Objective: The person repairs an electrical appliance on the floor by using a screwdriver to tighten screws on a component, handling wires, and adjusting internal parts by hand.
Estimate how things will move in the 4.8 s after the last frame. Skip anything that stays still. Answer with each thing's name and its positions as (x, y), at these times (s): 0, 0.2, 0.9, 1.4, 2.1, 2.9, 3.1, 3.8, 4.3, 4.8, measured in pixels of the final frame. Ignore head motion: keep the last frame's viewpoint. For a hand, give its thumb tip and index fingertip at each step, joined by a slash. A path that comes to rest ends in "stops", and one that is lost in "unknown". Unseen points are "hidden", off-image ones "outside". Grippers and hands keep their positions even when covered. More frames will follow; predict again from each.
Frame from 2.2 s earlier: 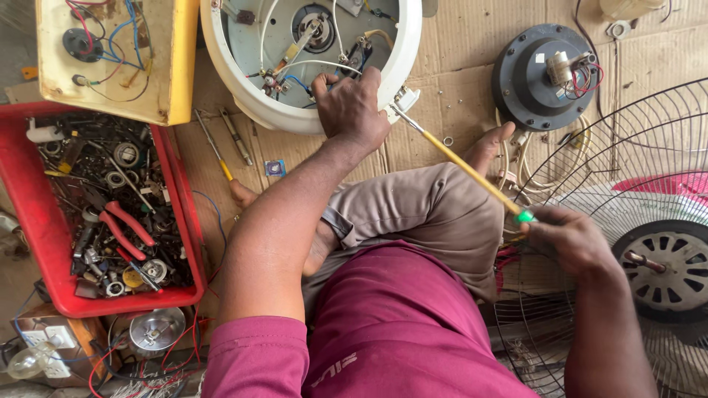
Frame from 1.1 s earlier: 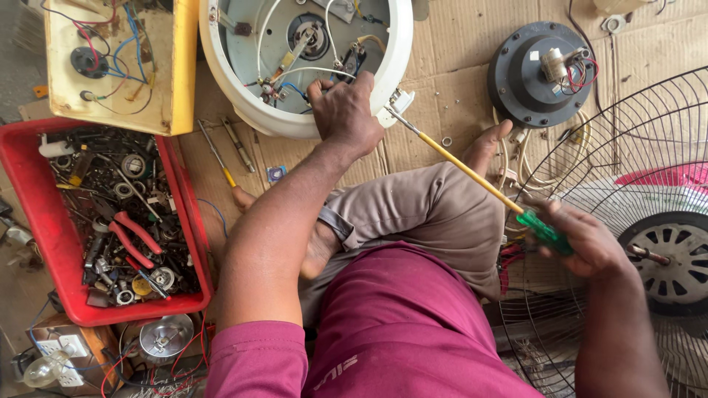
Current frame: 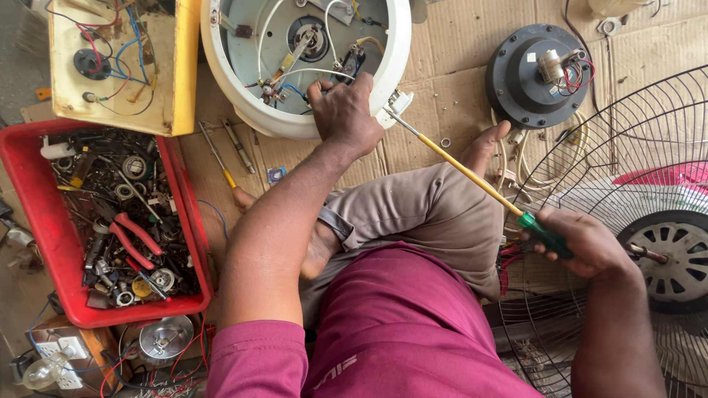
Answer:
long yellow screwdriver with green handle: (479, 180) (480, 195) (436, 252) (436, 252) (436, 252) (436, 252) (436, 252) (502, 184) (491, 170) (485, 169)
white round rice cooker body with exposed wiring: (306, 40) (306, 41) (314, 39) (310, 35) (305, 34) (310, 39) (312, 26) (311, 25) (312, 23) (308, 18)
left hand: (367, 119)/(368, 92) (378, 117)/(369, 92) (379, 121)/(373, 90) (371, 122)/(369, 91) (364, 116)/(368, 92) (397, 126)/(376, 89) (410, 110)/(381, 86) (405, 103)/(382, 88) (403, 102)/(383, 86) (398, 107)/(379, 88)
right hand: (551, 204)/(526, 212) (541, 233)/(536, 219) (390, 133)/(380, 128) (398, 104)/(387, 113) (432, 123)/(431, 124) (515, 235)/(518, 240) (490, 285)/(494, 272) (527, 265)/(521, 248) (523, 236)/(520, 218) (525, 231)/(523, 212)

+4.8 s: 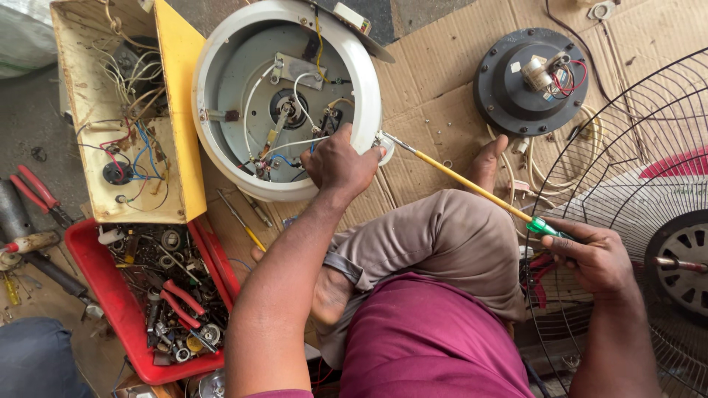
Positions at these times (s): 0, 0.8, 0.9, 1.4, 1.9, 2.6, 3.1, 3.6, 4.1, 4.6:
long yellow screwdriver with green handle: (482, 192) (484, 189) (484, 189) (482, 187) (483, 174) (474, 190) (471, 193) (489, 181) (500, 198) (502, 199)
left hand: (384, 152)/(363, 139) (381, 155)/(359, 142) (381, 155)/(358, 143) (382, 156)/(360, 140) (379, 156)/(356, 142) (380, 156)/(358, 144) (382, 154)/(361, 140) (392, 142)/(367, 132) (396, 142)/(359, 131) (387, 138)/(354, 135)
right hand: (550, 241)/(545, 221) (552, 237)/(546, 218) (552, 235)/(545, 217) (559, 225)/(545, 213) (556, 210)/(549, 194) (543, 214)/(529, 224) (541, 221)/(528, 230) (552, 224)/(539, 228) (548, 236)/(536, 231) (546, 235)/(537, 230)

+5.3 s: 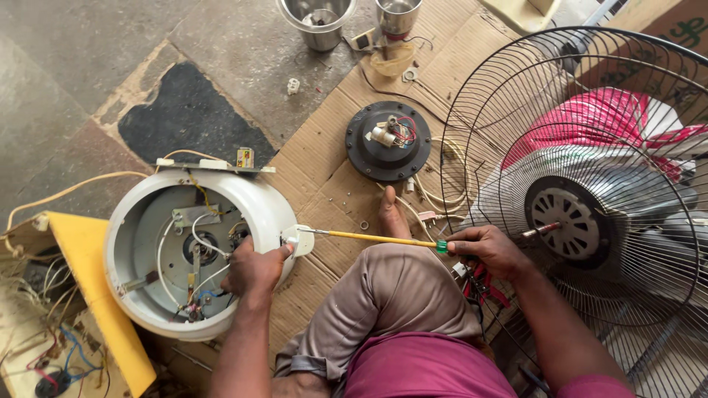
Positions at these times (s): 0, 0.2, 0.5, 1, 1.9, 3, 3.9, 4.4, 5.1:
long yellow screwdriver with green handle: (391, 240) (392, 239) (394, 235) (397, 240) (400, 234) (400, 238) (376, 232) stops
white round rice cooker body with exposed wiring: (199, 252) (203, 252) (198, 248) (197, 259) (196, 262) (195, 266) (197, 247) (196, 254) (203, 254)
left hand: (293, 247)/(269, 242) (293, 245)/(266, 238) (291, 252)/(272, 241) (292, 267)/(276, 262) (291, 269)/(276, 261) (290, 269)/(276, 263) (292, 254)/(267, 244) stops
right hand: (452, 245)/(445, 244) (453, 246)/(446, 243) (457, 242)/(449, 238) (456, 241)/(450, 237) (460, 231)/(452, 228) (458, 218)/(446, 232) (435, 240)/(432, 225) (431, 246)/(426, 235) (437, 232)/(430, 229)

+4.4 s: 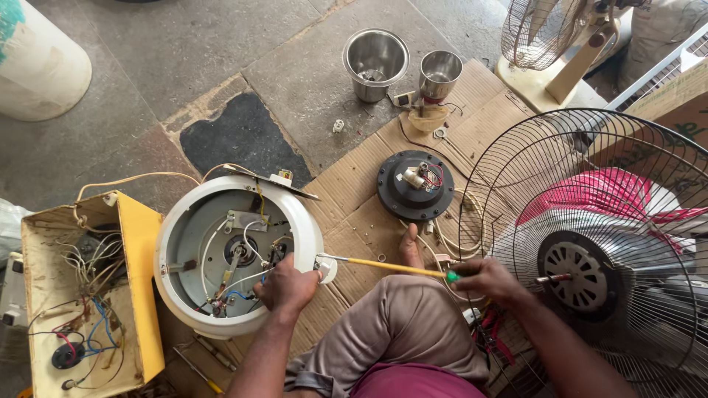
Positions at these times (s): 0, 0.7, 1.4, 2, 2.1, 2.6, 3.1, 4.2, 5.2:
long yellow screwdriver with green handle: (400, 268) (403, 265) (405, 273) (410, 269) (405, 267) (398, 252) (412, 243) (399, 272) (432, 329)
white round rice cooker body with exposed wiring: (238, 255) (243, 257) (244, 259) (239, 254) (239, 256) (238, 257) (238, 256) (206, 284) (252, 251)
left hand: (323, 273)/(305, 264) (324, 270)/(302, 261) (323, 270)/(304, 259) (323, 269)/(305, 256) (322, 269)/(306, 258) (325, 271)/(304, 260) (322, 268)/(304, 260) (292, 286)/(281, 274) (334, 268)/(317, 256)
right hand: (456, 283)/(451, 272) (464, 268)/(456, 265) (459, 283)/(458, 293) (421, 275)/(418, 281) (417, 278)/(411, 277) (402, 257)/(397, 253) (388, 254)/(384, 244) (369, 281)/(373, 285) (342, 247)/(339, 252)

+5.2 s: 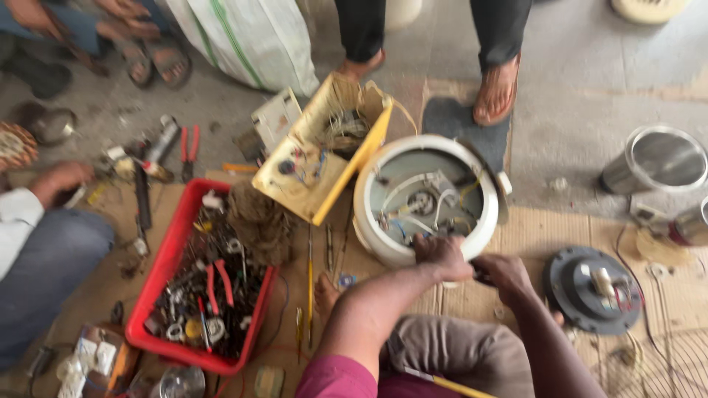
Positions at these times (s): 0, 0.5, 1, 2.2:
white round rice cooker body with exposed wiring: (426, 201) (427, 209) (427, 208) (411, 197)
left hand: (469, 270)/(462, 251) (469, 275)/(460, 254) (468, 273)/(460, 255) (444, 266)/(441, 250)
right hand: (480, 264)/(472, 265) (484, 263)/(477, 263) (482, 265)/(477, 264) (462, 269)/(459, 268)

